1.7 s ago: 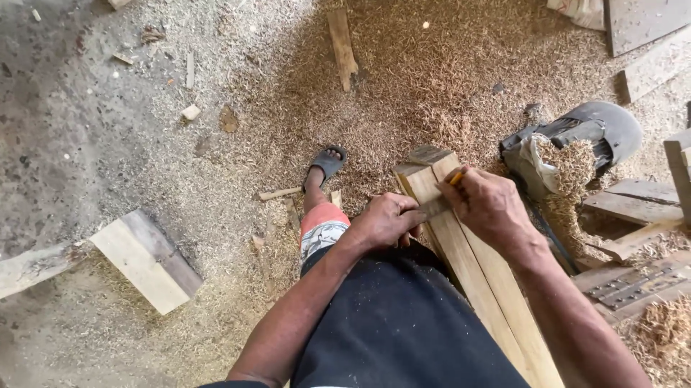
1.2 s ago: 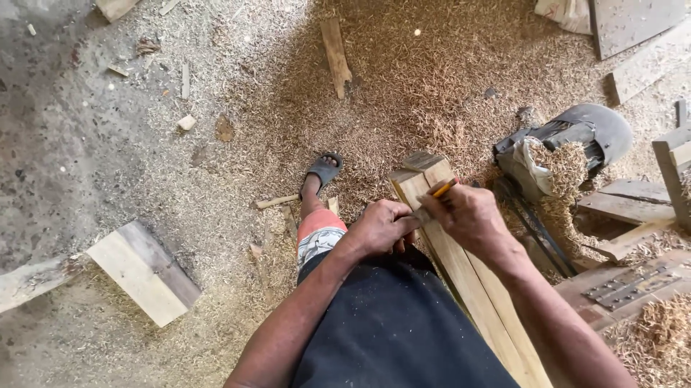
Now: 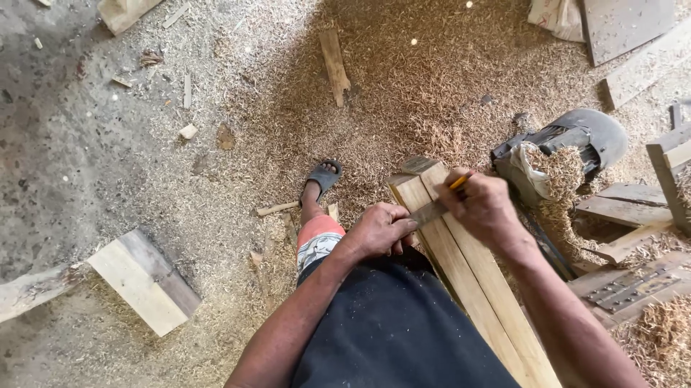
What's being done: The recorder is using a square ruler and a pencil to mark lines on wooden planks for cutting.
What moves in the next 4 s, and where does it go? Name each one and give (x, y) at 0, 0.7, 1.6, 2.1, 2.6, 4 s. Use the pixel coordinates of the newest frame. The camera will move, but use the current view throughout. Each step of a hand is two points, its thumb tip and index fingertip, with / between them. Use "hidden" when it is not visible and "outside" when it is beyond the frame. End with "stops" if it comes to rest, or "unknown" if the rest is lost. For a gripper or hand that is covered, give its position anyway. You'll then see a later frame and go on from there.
metal try square with black handle: (429, 212) (457, 212) outside (461, 341) (457, 383) (382, 384)
yellow pencil: (459, 181) (539, 172) hidden hidden hidden hidden
long brown wooden plank: (462, 280) (462, 280) (462, 280) (462, 280) outside outside
left hand: (414, 224)/(412, 235) (426, 232)/(421, 240) (490, 196)/(527, 207) unknown
right hand: (444, 182)/(452, 186) (527, 185)/(522, 187) outside (481, 338)/(457, 321) (489, 343)/(471, 335) (394, 367)/(386, 360)

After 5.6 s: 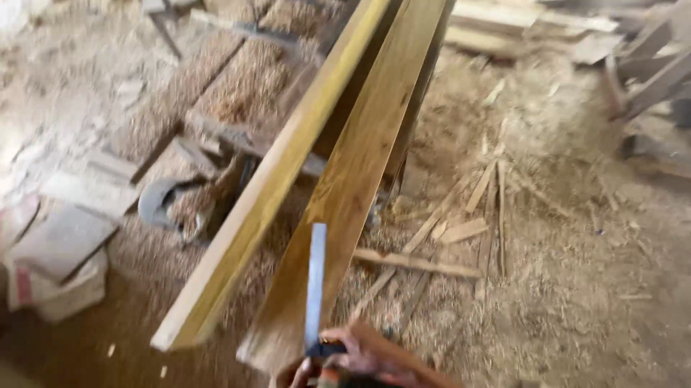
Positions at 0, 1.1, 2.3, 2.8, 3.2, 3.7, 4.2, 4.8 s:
metal try square with black handle: (315, 302) outside outside outside outside outside outside outside
yellow pencil: hidden hidden (270, 363) outside outside outside outside outside
long brown wooden plank: (351, 183) (325, 339) outside stops
left hand: (302, 366)/(310, 360) outside outside outside outside outside outside outside
right hand: (328, 359)/(318, 342) (280, 300)/(284, 293) (274, 375)/(278, 368) outside outside outside outside outside

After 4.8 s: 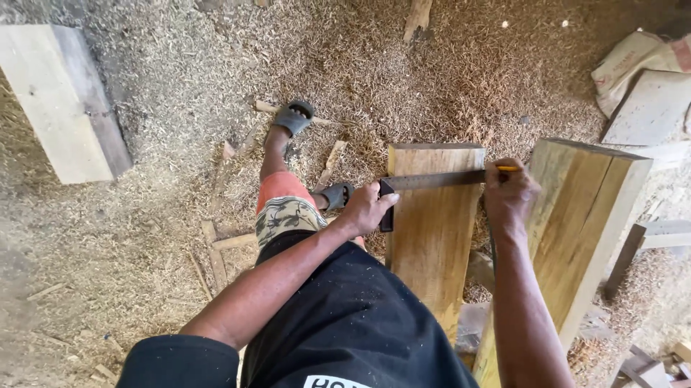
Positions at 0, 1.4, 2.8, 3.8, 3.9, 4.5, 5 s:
metal try square with black handle: (426, 181) (454, 61) (519, 186) (522, 176) (521, 176) (510, 180) (506, 189)
yellow pencil: (507, 168) hidden (486, 273) (491, 273) (492, 273) (491, 189) (487, 169)
long brown wooden plank: (430, 242) (438, 252) (501, 279) (488, 276) (489, 276) (543, 261) (540, 258)
left hand: (396, 197)/(388, 199) (431, 85)/(417, 90) (519, 238)/(541, 228) (525, 228)/(546, 212) (524, 228)/(545, 212) (516, 229)/(524, 225) (517, 229)/(524, 225)
right hand: (492, 164)/(491, 166) (454, 272)/(447, 276) (477, 258)/(486, 249) (473, 256)/(483, 243) (474, 255)/(484, 243) (486, 193)/(472, 198) (484, 167)/(474, 178)

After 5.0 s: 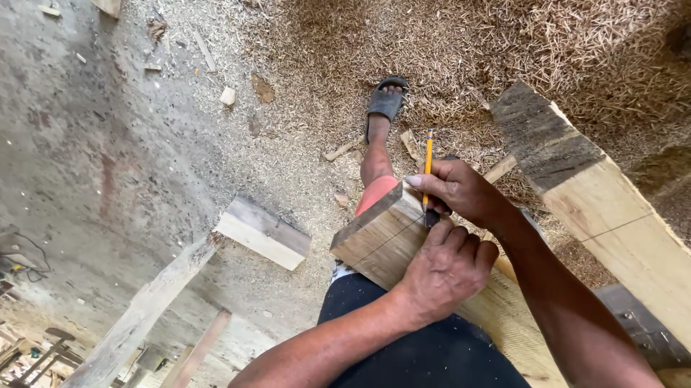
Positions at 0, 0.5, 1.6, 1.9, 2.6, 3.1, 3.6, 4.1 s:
metal try square with black handle: (431, 217) (428, 211) (448, 238) (370, 360) (298, 327) (295, 267) (300, 231) (299, 233)
yellow pencil: (428, 170) (429, 158) (537, 319) (487, 320) (410, 323) (363, 296) (454, 309) (448, 314)
long brown wooden plank: (497, 313) (500, 317) outside (457, 371) outside stops
left hand: (473, 260)/(478, 255) (469, 259)/(474, 251) (472, 309)/(484, 295) (303, 370)/(303, 359) (275, 380)/(278, 361) (293, 283)/(305, 270) (298, 240)/(310, 226) (297, 245)/(308, 227)
right hand: (415, 180)/(419, 193) (410, 184)/(415, 188) (491, 300)/(482, 285) (492, 325)/(475, 303) (379, 313)/(375, 296) (341, 297)/(344, 277) (435, 305)/(429, 297) (433, 315)/(426, 304)

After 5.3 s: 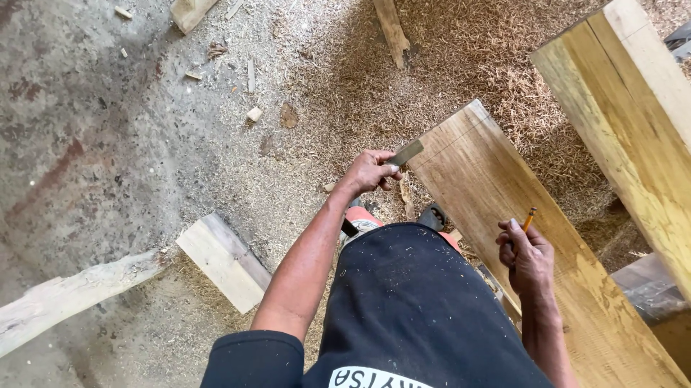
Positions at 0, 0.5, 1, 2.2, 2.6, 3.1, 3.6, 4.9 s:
metal try square with black handle: (397, 160) (398, 162) (394, 168) (393, 166) (397, 166) (393, 166) (372, 172) (453, 195)
yellow pencil: (527, 222) (515, 212) (459, 141) (477, 138) (466, 150) (456, 141) (482, 146) (488, 260)
left hand: (395, 169)/(402, 158) (397, 167)/(404, 158) (396, 169)/(405, 161) (399, 170)/(407, 161) (399, 170)/(408, 160) (399, 170)/(407, 162) (391, 150)/(399, 143) (419, 139)/(418, 139)
right hand: (515, 224)/(503, 225) (509, 211)/(492, 213) (447, 139)/(446, 137) (461, 133)/(462, 134) (453, 144)/(452, 144) (441, 139)/(444, 140) (468, 144)/(462, 143) (470, 241)/(461, 246)

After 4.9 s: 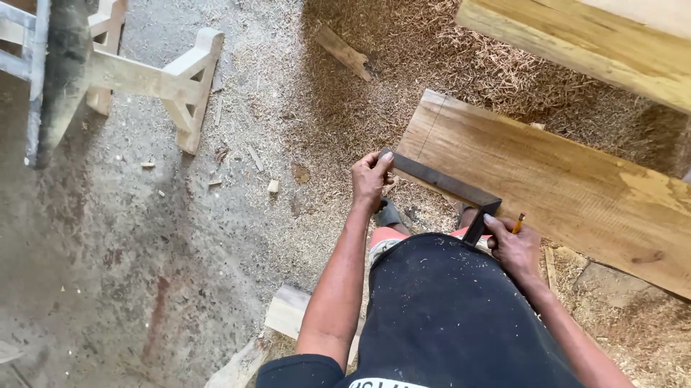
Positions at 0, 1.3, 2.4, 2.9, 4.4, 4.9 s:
metal try square with black handle: (448, 184) (406, 162) (409, 165) (420, 163) (422, 127) (426, 127)
yellow pencil: (517, 226) (421, 136) (419, 139) (445, 126) (584, 118) (565, 116)
long brown wooden plank: (556, 192) (556, 192) (556, 192) (556, 192) (554, 149) (549, 151)
left hand: (390, 154)/(390, 153) (387, 148)/(387, 152) (388, 148)/(385, 154) (389, 149)/(386, 155) (424, 148)/(412, 127) (426, 148)/(417, 127)
right hand: (489, 217)/(485, 226) (404, 138)/(400, 143) (408, 145)/(407, 148) (427, 136)/(424, 142) (553, 129)/(548, 133) (539, 129)/(536, 133)

